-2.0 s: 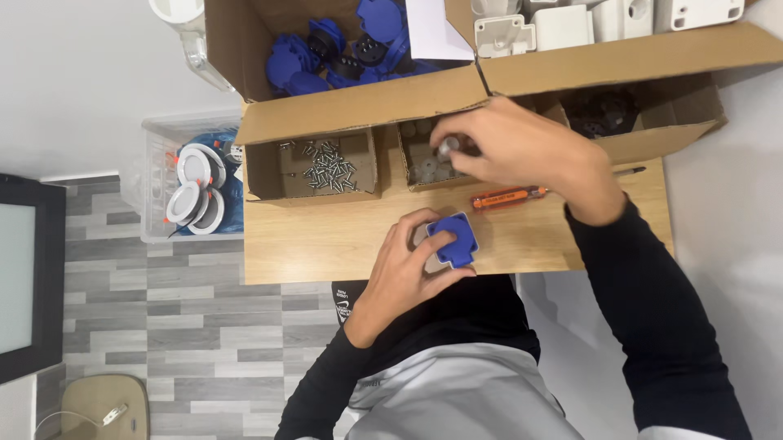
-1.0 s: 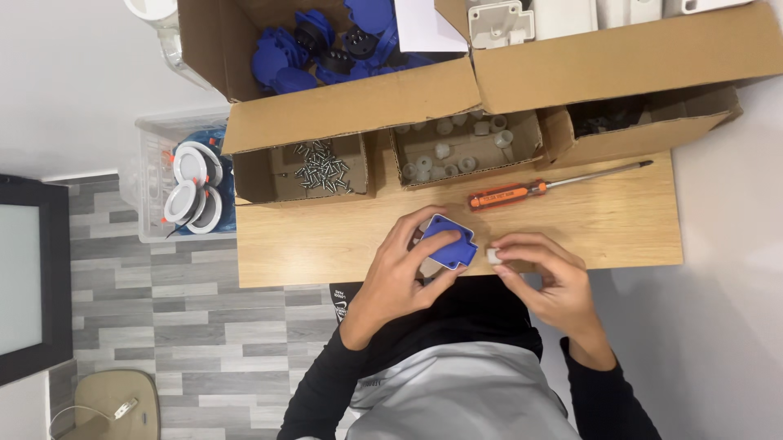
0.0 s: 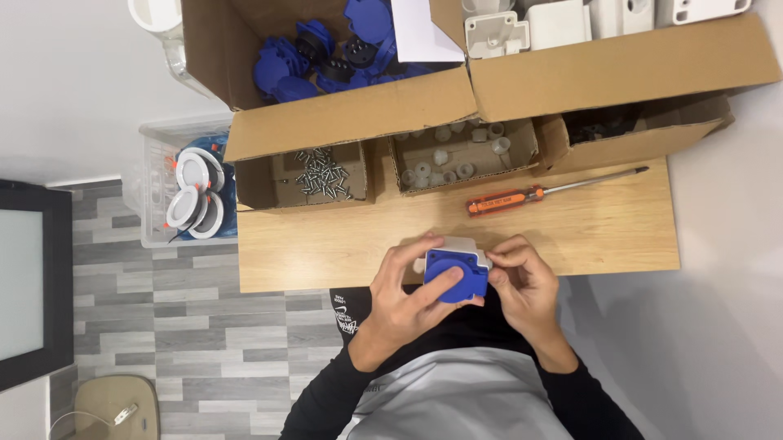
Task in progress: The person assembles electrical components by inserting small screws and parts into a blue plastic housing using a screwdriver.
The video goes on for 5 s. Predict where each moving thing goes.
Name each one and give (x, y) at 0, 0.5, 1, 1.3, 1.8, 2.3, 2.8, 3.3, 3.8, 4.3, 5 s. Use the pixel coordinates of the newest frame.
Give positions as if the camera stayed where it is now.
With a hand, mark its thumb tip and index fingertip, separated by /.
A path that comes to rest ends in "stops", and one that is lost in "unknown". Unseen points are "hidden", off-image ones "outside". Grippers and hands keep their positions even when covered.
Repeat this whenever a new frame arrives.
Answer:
blue and white socket housing: (455, 271) (445, 268) (448, 265) (442, 267) (444, 267) (437, 265) (441, 252) (445, 250) (445, 253) (447, 253) (441, 258)
small white plastic plug: (486, 260) (481, 261) (478, 250) (470, 253) (472, 248) (464, 251) hidden hidden hidden hidden hidden
orange-handled screwdriver: (535, 193) (535, 193) (535, 193) (535, 193) (535, 193) (535, 193) (535, 202) (669, 261) (403, 175) (357, 161) (397, 176)
left hand: (479, 291)/(464, 270) (470, 291)/(453, 267) (465, 281)/(455, 272) (460, 285)/(447, 275) (459, 279)/(452, 277) (461, 285)/(440, 266) (464, 272)/(447, 239) (465, 275)/(448, 241) (466, 276)/(450, 243) (461, 272)/(453, 241) (466, 290)/(441, 230)
right hand: (491, 266)/(487, 260) (480, 298)/(487, 263) (493, 251)/(483, 276) (491, 272)/(486, 269) (488, 245)/(472, 265) (488, 241)/(481, 261) (506, 216)/(500, 198) (699, 240)/(688, 248) (434, 190)/(446, 172) (375, 169)/(383, 147) (425, 189)/(453, 169)

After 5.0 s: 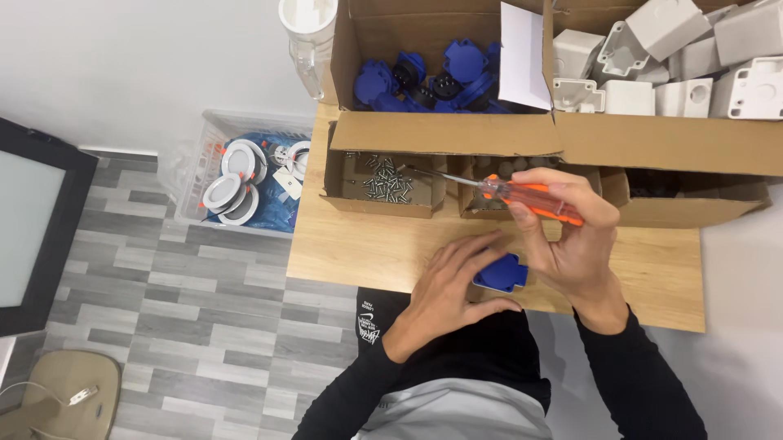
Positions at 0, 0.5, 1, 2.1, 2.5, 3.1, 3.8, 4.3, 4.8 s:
orange-handled screwdriver: (493, 187) (585, 233) (614, 273) (607, 266) (659, 273) (661, 281) (614, 261) (604, 266) (608, 268)
small metal screw: (403, 167) (435, 191) (450, 237) (456, 242) (511, 281) (549, 278) (552, 270) stops
left hand: (518, 306)/(508, 245) (424, 240)/(410, 218) (452, 237)/(453, 224) (453, 239)/(453, 235) (511, 288)/(507, 276) (515, 293)/(527, 267) (509, 298)/(528, 262) stops
right hand: (513, 203)/(551, 188) (637, 258)/(711, 249) (689, 296)/(766, 287) (668, 288)/(744, 269) (728, 269)/(703, 237) (721, 291)/outside (638, 285)/(697, 202) (571, 279)/(653, 209) (605, 277)/(665, 217)

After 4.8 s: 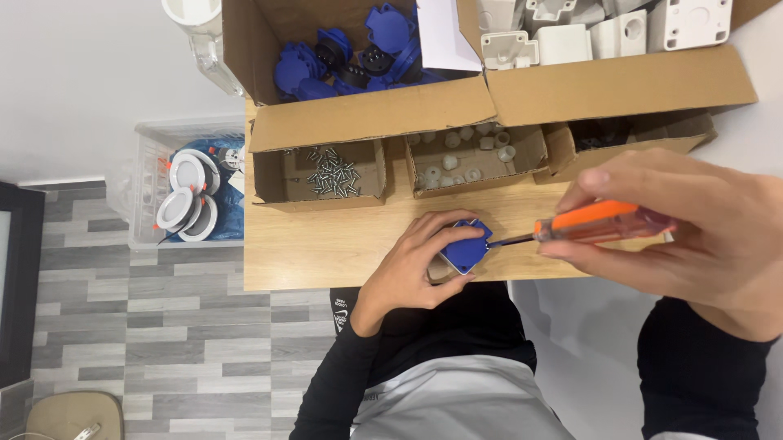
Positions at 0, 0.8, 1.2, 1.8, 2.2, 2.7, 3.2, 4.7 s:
orange-handled screwdriver: (544, 233) (542, 240) (544, 239) (543, 242) (548, 256) (536, 246) (550, 266) (531, 250)
right hand: (547, 241)/(592, 170) (552, 257)/(585, 188) (562, 257)/(583, 192) (524, 247)/(582, 192) (615, 272)/(578, 233) (499, 268)/(575, 211) (620, 277)/(570, 287) (525, 270)/(543, 230)

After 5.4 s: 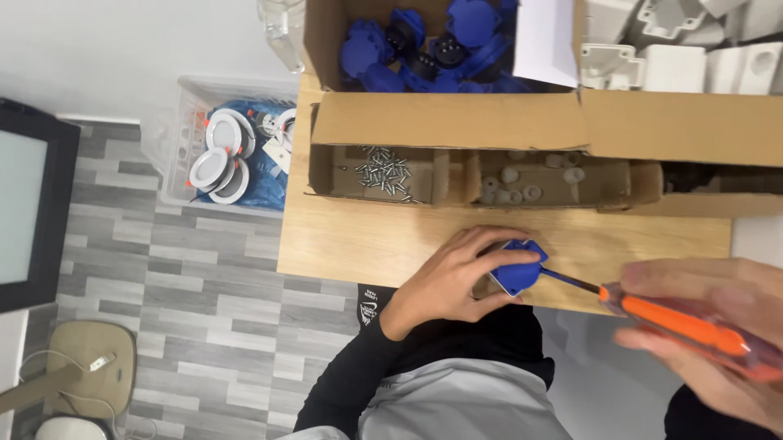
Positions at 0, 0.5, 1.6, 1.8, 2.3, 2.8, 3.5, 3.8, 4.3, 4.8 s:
orange-handled screwdriver: (614, 297) (712, 327) (501, 195) (547, 220) (552, 229) (641, 291) (654, 315) (657, 320) (679, 319) (717, 341)
small metal screw: hidden hidden (412, 165) (419, 180) (423, 186) (446, 240) (473, 270) (473, 274) (505, 296) (556, 309)
left hand: (521, 297)/(535, 256) (522, 298)/(535, 256) (528, 317)/(529, 255) (513, 292)/(506, 251) (454, 258)/(446, 242) (455, 263)/(430, 216) (485, 280)/(482, 269) (488, 283)/(488, 272) (512, 306)/(513, 292) (507, 305)/(542, 282)
right hand: (624, 333)/(635, 273) (732, 327)/(750, 275) (533, 228)/(566, 202) (598, 260)/(661, 239) (608, 266)/(660, 250) (769, 344)/outside (778, 359)/outside outside (773, 341)/(734, 296) outside

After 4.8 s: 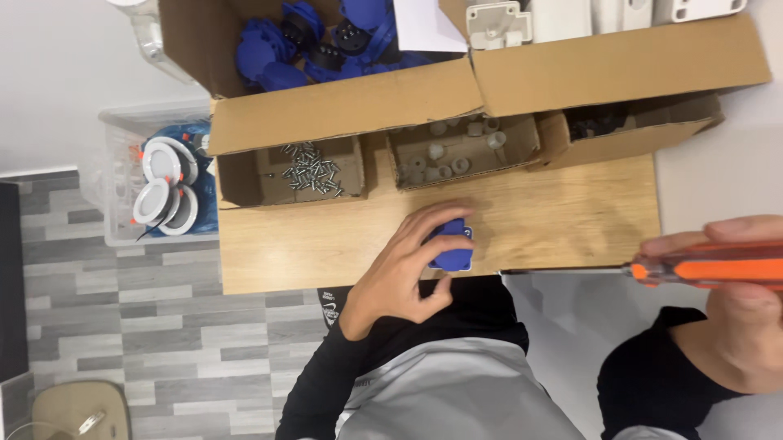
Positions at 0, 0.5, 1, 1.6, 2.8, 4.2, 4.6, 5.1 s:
orange-handled screwdriver: (642, 270) (612, 241) (576, 233) (552, 235) (554, 238) (558, 246) (563, 240) (556, 251)
small metal screw: (467, 231) (460, 219) stops
small metal screw: (498, 271) (490, 247) (491, 241) (492, 239) (496, 241) stops
left hand: (445, 277)/(471, 248) (477, 280)/(471, 229) stops
right hand: (746, 283)/(715, 225) (694, 246)/(676, 195) (629, 234)/(646, 180) (580, 267)/(581, 211) (525, 286)/(628, 205) (587, 282)/(618, 210) (519, 222)/(631, 226) (609, 281)/(614, 224)

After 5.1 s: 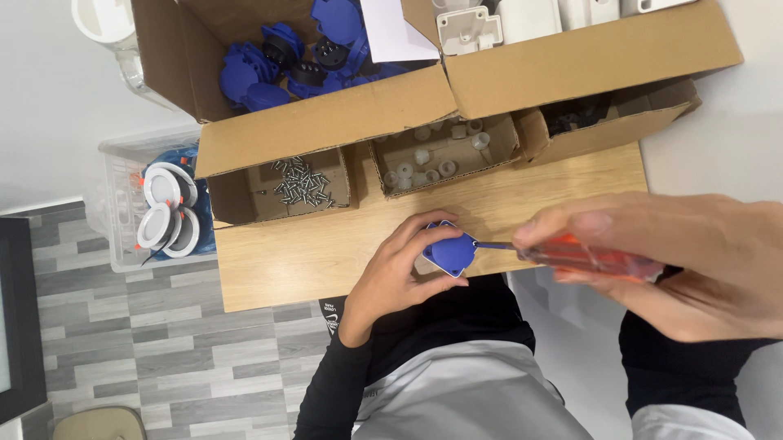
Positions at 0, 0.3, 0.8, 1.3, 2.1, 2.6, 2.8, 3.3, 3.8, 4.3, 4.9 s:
orange-handled screwdriver: (529, 248) (523, 243) (531, 251) (529, 248) (519, 257) (534, 263) (524, 258) (522, 260) (538, 277) (521, 250) (518, 253)
right hand: (587, 273)/(573, 217) (519, 258)/(567, 219) (609, 264)/(580, 244) (510, 231)/(558, 225) (493, 262)/(547, 244) (615, 249)/(579, 274) (554, 295)/(564, 262) (474, 294)/(547, 243) (627, 272)/(558, 288) (483, 271)/(553, 217) (518, 273)/(540, 230)

